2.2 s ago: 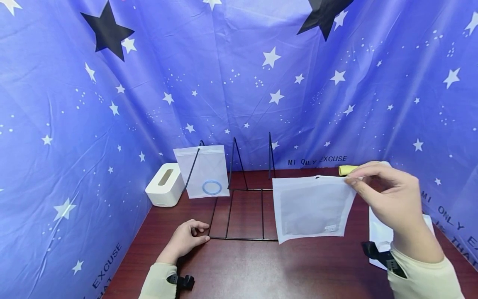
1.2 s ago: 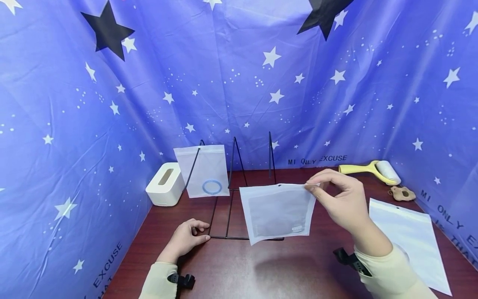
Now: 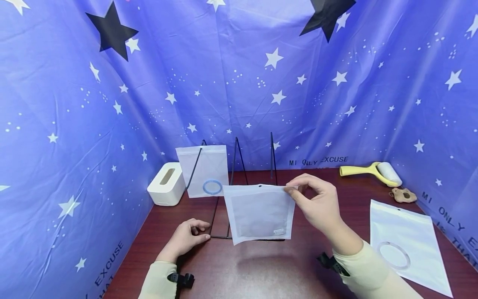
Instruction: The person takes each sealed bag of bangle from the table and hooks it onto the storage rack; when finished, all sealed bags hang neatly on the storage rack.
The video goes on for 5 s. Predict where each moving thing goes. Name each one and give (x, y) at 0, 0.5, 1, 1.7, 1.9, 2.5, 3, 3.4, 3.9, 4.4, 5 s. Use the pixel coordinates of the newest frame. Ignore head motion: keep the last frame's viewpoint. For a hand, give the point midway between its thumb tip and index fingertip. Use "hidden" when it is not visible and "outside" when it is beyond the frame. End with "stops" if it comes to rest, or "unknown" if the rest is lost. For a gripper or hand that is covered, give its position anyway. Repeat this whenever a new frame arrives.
translucent sealed bag with small label: (260, 213) (252, 214) (247, 214) (240, 213) (237, 214) (234, 211) (235, 209) (234, 205) (235, 198) (236, 191) (237, 183)
left hand: (212, 233) (212, 228) (220, 230) (221, 233) (219, 231) (217, 229) (216, 228) (215, 225) (214, 217) (215, 209) (218, 202)
right hand: (291, 189) (282, 190) (275, 191) (267, 192) (264, 191) (259, 191) (261, 191) (264, 191) (263, 183) (264, 174) (263, 165)

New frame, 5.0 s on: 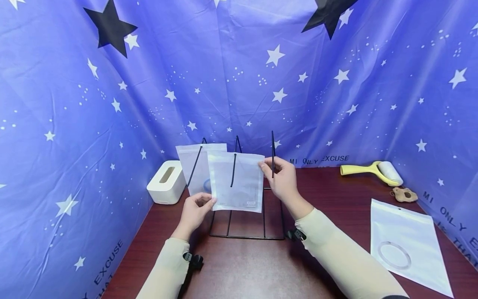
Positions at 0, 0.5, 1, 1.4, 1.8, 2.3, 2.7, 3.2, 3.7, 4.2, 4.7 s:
translucent sealed bag with small label: (237, 182) (238, 176) (239, 171) stops
left hand: (218, 201) (219, 194) (220, 189) (221, 188) (221, 188) (222, 189) (222, 189) (221, 189) (216, 192) (213, 198) (209, 208)
right hand: (263, 164) (264, 157) (263, 153) (264, 152) (264, 152) (264, 152) (265, 152) (265, 152) (276, 155) (290, 161) (305, 166)

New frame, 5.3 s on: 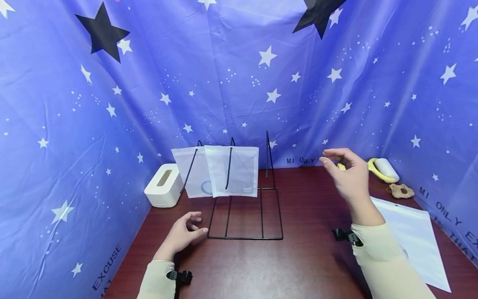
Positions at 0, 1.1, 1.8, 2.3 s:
left hand: (206, 223) (213, 231) stops
right hand: (328, 156) (383, 151) (403, 171) (405, 183)

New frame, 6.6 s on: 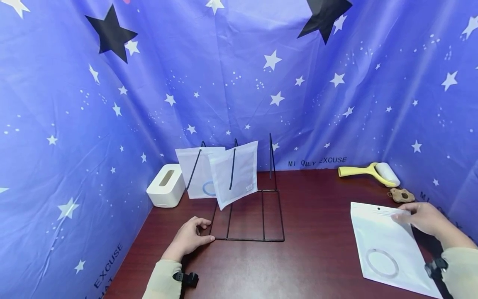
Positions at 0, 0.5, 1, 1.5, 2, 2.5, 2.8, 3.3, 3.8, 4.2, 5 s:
sealed bag with pinkish bangle: (390, 248) (386, 240) (381, 233) (376, 225) (373, 218) (371, 204) (368, 200) (362, 198) (350, 198) (342, 199) (328, 204)
right hand: (402, 215) (402, 206) (397, 199) (400, 193) (403, 191) (403, 185) (401, 178) (394, 173) (382, 172) (375, 173) (361, 175)

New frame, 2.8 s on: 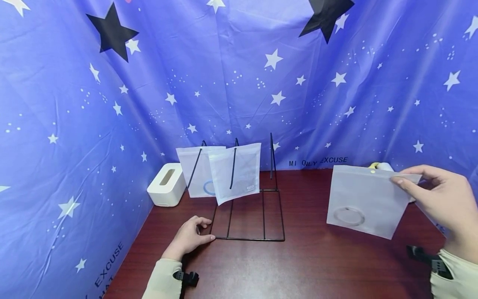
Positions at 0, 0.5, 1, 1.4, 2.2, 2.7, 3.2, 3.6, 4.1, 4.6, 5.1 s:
sealed bag with pinkish bangle: (369, 200) (363, 198) (351, 198) (343, 200) (328, 204) (317, 203) (304, 206) (296, 207) (289, 206) (281, 208) (276, 209)
right hand: (402, 178) (395, 174) (383, 172) (376, 173) (362, 175) (347, 176) (333, 178) (322, 179) (313, 180) (302, 181) (297, 182)

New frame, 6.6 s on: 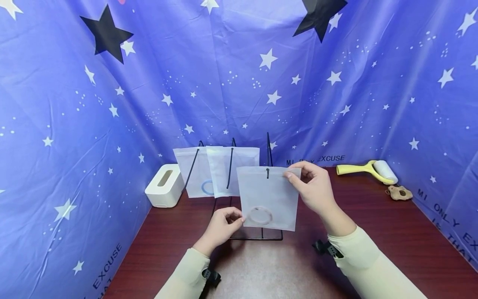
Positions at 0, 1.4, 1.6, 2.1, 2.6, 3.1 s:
sealed bag with pinkish bangle: (269, 198) (268, 173) (268, 172) (268, 170) (268, 170) hidden
left hand: (248, 220) (248, 195) (249, 194) stops
right hand: (290, 173) (289, 149) stops

